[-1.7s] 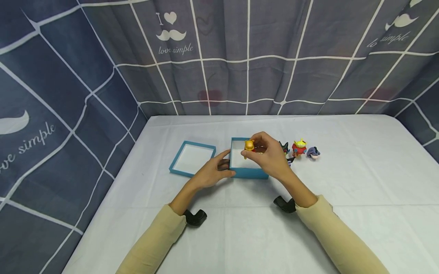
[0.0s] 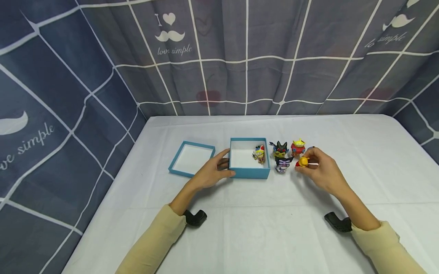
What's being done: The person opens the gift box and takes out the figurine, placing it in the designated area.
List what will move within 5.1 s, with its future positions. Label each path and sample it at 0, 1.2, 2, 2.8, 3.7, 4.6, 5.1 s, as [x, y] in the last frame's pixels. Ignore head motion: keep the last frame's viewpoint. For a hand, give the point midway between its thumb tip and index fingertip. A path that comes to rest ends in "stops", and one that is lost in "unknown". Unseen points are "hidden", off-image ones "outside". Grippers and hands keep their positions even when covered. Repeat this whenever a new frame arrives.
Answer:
right hand: [300, 165] [298, 169] [297, 167] [299, 156] [253, 154] [243, 146] [243, 144]

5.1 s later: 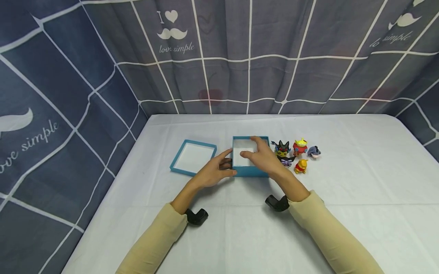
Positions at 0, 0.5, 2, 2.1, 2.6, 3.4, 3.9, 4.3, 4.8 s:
yellow and white figurine with brown antlers: hidden [250, 152] [241, 149] [241, 149] [240, 150] stops
right hand: [245, 144] [243, 148] [242, 147] [241, 147] [242, 148] [241, 147] [240, 147] [237, 144] [233, 146]

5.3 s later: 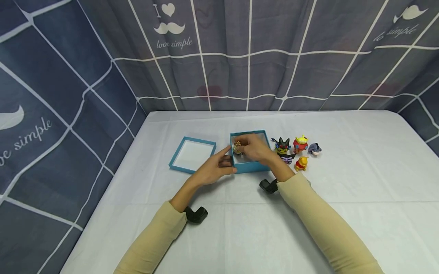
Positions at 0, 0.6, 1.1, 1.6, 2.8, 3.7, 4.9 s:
yellow and white figurine with brown antlers: [238, 148] [239, 148] [239, 150] [238, 148] [240, 140] [274, 144] [317, 155]
right hand: [233, 143] [234, 145] [233, 148] [233, 145] [239, 135] [273, 139] [320, 150]

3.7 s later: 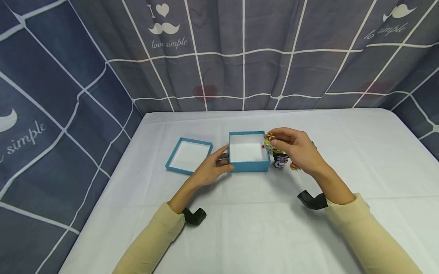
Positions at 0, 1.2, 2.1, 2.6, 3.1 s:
yellow and white figurine with brown antlers: [269, 142] [312, 152] [312, 159] stops
right hand: [268, 138] [315, 147] [315, 155] stops

